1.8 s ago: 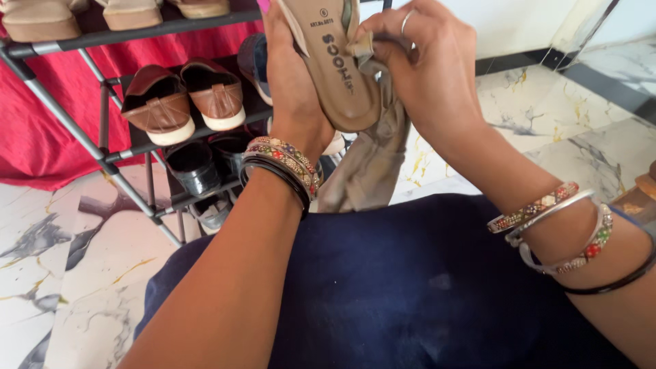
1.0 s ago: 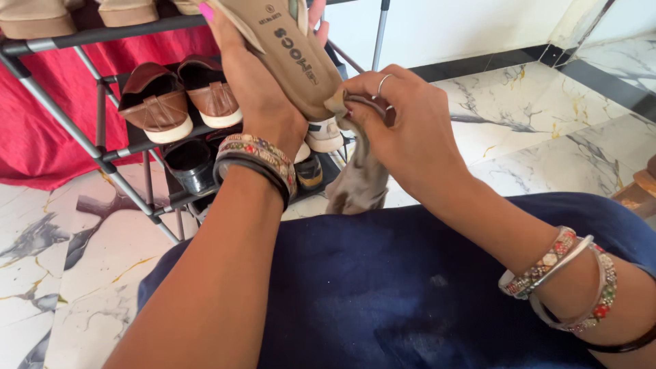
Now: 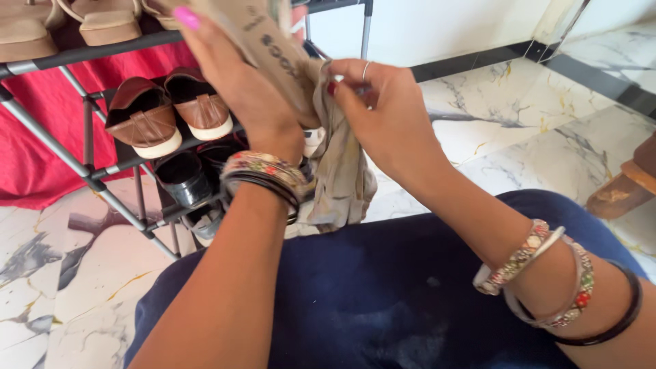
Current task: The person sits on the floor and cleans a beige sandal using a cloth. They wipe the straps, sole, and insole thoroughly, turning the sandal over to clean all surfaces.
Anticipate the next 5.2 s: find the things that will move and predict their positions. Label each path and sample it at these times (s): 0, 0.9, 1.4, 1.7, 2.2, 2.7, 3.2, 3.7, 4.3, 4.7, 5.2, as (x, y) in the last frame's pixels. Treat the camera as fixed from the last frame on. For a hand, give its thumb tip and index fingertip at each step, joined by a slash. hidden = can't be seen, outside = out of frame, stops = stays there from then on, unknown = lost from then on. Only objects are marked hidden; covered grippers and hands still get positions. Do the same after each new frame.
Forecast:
beige sandal with rhinestone strap: (269, 43) (328, 70) (324, 72) (334, 58) (342, 70) (347, 78) (335, 76) (327, 70) (317, 64) (263, 28) (276, 28)
grey-beige cleaning cloth: (338, 164) (366, 185) (361, 191) (366, 196) (370, 185) (378, 186) (374, 193) (371, 192) (378, 189) (335, 152) (396, 119)
left hand: (209, 34)/(194, 2) (295, 45)/(279, 27) (282, 60)/(299, 45) (301, 59)/(319, 44) (308, 57)/(316, 42) (306, 49)/(336, 32) (294, 58)/(320, 50) (289, 53)/(318, 49) (281, 69)/(340, 67) (227, 31)/(284, 15) (234, 25)/(305, 18)
right hand: (336, 86)/(326, 69) (349, 57)/(344, 42) (336, 52)/(332, 41) (336, 71)/(333, 61) (340, 38)/(336, 24) (340, 28)/(343, 10) (331, 56)/(332, 38) (330, 62)/(330, 45) (327, 100)/(316, 70) (389, 59)/(382, 40) (416, 24)/(433, 5)

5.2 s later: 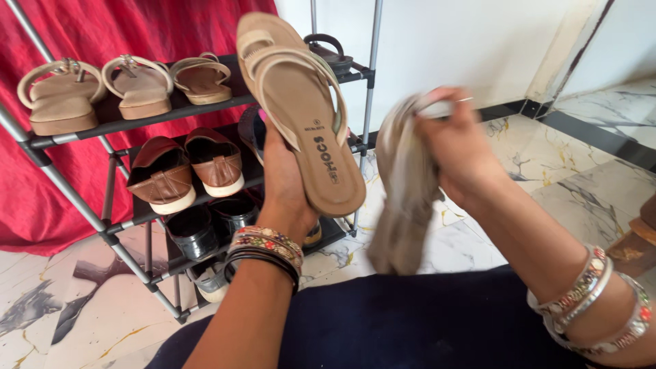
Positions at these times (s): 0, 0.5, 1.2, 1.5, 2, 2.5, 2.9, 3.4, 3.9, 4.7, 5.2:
beige sandal with rhinestone strap: (301, 111) (324, 117) (321, 118) (329, 133) (318, 127) (282, 130) (340, 155) (332, 156) (331, 152) (339, 150) (342, 157)
grey-beige cleaning cloth: (405, 184) (402, 238) (380, 242) (367, 254) (383, 248) (342, 245) (397, 192) (384, 174) (388, 164) (400, 181) (386, 229)
left hand: (267, 110)/(325, 102) (297, 121)/(342, 115) (299, 131)/(342, 133) (298, 126)/(339, 126) (285, 117)/(319, 112) (232, 111)/(273, 95) (278, 110)/(347, 110) (266, 119)/(331, 109) (261, 110)/(337, 103) (277, 103)/(363, 103) (290, 111)/(357, 114)
right hand: (420, 107)/(434, 92) (337, 133)/(329, 85) (324, 140)/(328, 108) (325, 166)/(333, 120) (318, 139)/(327, 103) (352, 175)/(318, 150) (397, 121)/(385, 89) (390, 139)/(358, 106) (401, 131)/(385, 104) (404, 132)/(386, 102) (387, 158)/(353, 128)

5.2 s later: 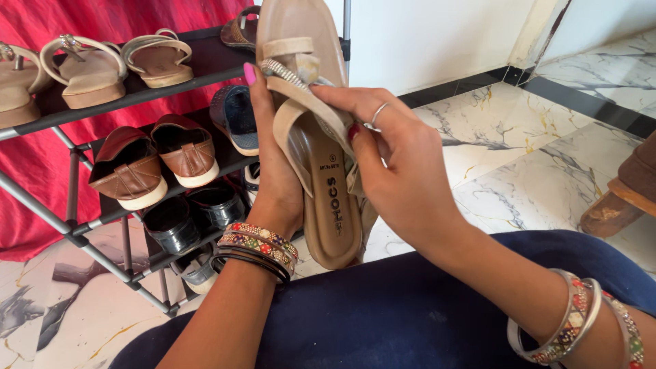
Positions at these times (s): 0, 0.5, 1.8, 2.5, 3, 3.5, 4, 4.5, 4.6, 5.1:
beige sandal with rhinestone strap: (315, 133) (329, 131) (330, 127) (353, 112) (339, 118) (337, 117) (328, 130) (354, 120) (361, 117) (380, 117)
grey-beige cleaning cloth: (366, 210) (363, 184) (370, 179) (372, 182) (357, 189) (359, 186) (373, 190) (397, 178) (404, 174) (419, 174)
left hand: (248, 83)/(328, 84) (254, 49)/(337, 59) (258, 52)/(341, 62) (315, 59)/(334, 48) (288, 68)/(328, 67) (295, 63)/(316, 50) (278, 66)/(338, 81) (298, 64)/(352, 68) (313, 65)/(358, 66) (339, 69)/(373, 70)
right hand: (363, 131)/(322, 98) (365, 122)/(358, 55) (376, 102)/(375, 57) (374, 78)/(369, 75) (344, 86)/(336, 88) (346, 98)/(338, 89) (344, 106)/(330, 105) (361, 93)/(351, 91) (368, 91)/(359, 91) (390, 101)/(379, 100)

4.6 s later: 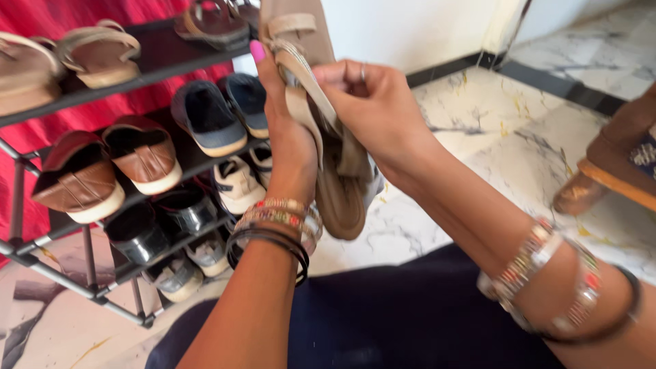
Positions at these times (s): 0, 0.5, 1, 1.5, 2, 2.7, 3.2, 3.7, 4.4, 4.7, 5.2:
beige sandal with rhinestone strap: (320, 118) (340, 117) (342, 127) (366, 120) (371, 121) (336, 123) (327, 116) (322, 121) stops
grey-beige cleaning cloth: (367, 179) (384, 177) (391, 174) (420, 189) (409, 184) (385, 166) (371, 177) (365, 187) (361, 195) (373, 183) (376, 183)
left hand: (257, 64)/(312, 62) (288, 68)/(330, 66) (288, 73)/(334, 70) (318, 61)/(357, 61) (333, 59)/(348, 65) (283, 78)/(315, 62) (282, 62)/(321, 50) (276, 58)/(309, 55) (276, 67)/(300, 55) (270, 70)/(305, 59) (267, 72)/(296, 57)
right hand: (320, 91)/(311, 91) (347, 99)/(336, 99) (355, 106)/(344, 108) (371, 88)/(362, 94) (371, 91)/(366, 97) (342, 110)/(333, 109) (332, 110)/(330, 111) (330, 106)/(328, 114) (327, 93)/(329, 93) (330, 107)/(322, 108) (328, 106)/(325, 106)

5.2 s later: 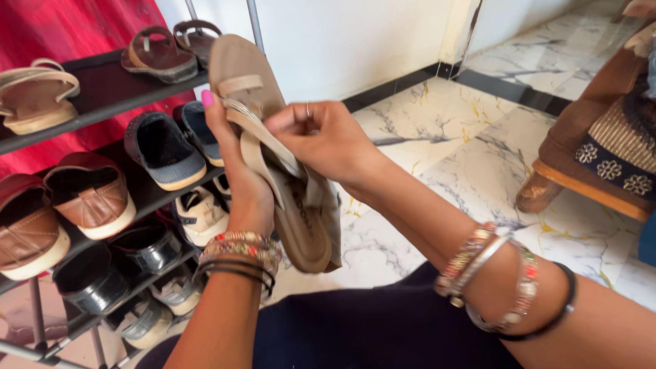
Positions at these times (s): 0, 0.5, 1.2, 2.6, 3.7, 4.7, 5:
beige sandal with rhinestone strap: (270, 156) (251, 151) (243, 155) (204, 154) (179, 171) (181, 177) (140, 189)
grey-beige cleaning cloth: (328, 210) (319, 140) (317, 193) (290, 251) (299, 229) (271, 280) (256, 274)
left hand: (199, 109)/(238, 88) (163, 102)/(231, 80) (149, 106)/(223, 90) (131, 114)/(152, 124) (90, 126)/(116, 134) (103, 123)/(108, 156) outside/(46, 180)
right hand: (271, 137)/(269, 137) (312, 91)/(305, 86) (269, 114)/(261, 112) (250, 195)/(251, 190) (285, 174)/(274, 167) (210, 230)/(202, 219) (240, 244)/(236, 234)

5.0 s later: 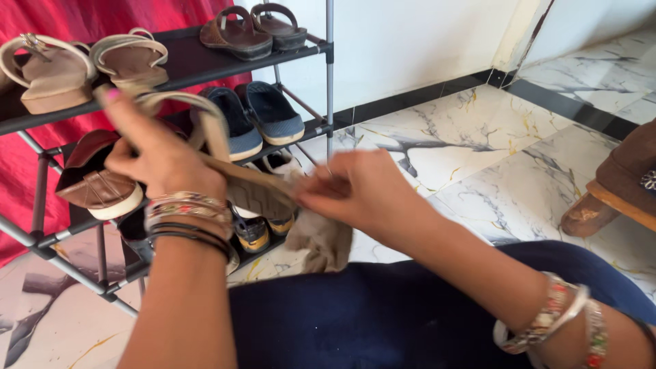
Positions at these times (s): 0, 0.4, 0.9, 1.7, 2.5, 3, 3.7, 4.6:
beige sandal with rhinestone strap: (210, 149) (213, 161) (258, 161) (298, 151) (276, 164) (278, 158) (278, 158) (270, 194)
grey-beige cleaning cloth: (320, 234) (361, 208) (309, 228) (365, 165) (320, 202) (321, 212) (318, 220) (329, 247)
left hand: (106, 99)/(131, 130) (112, 111)/(140, 130) (164, 142)/(196, 139) (209, 71)/(251, 120) (184, 77)/(241, 109) (194, 92)/(249, 97) (190, 82)/(247, 94) (180, 116)/(228, 115)
right hand: (309, 205)/(305, 196) (325, 151)/(302, 137) (306, 152)/(283, 126) (413, 27)/(380, 49) (283, 117)/(276, 104) (294, 110)/(302, 116) (270, 117)/(292, 132) (272, 179)/(271, 171)

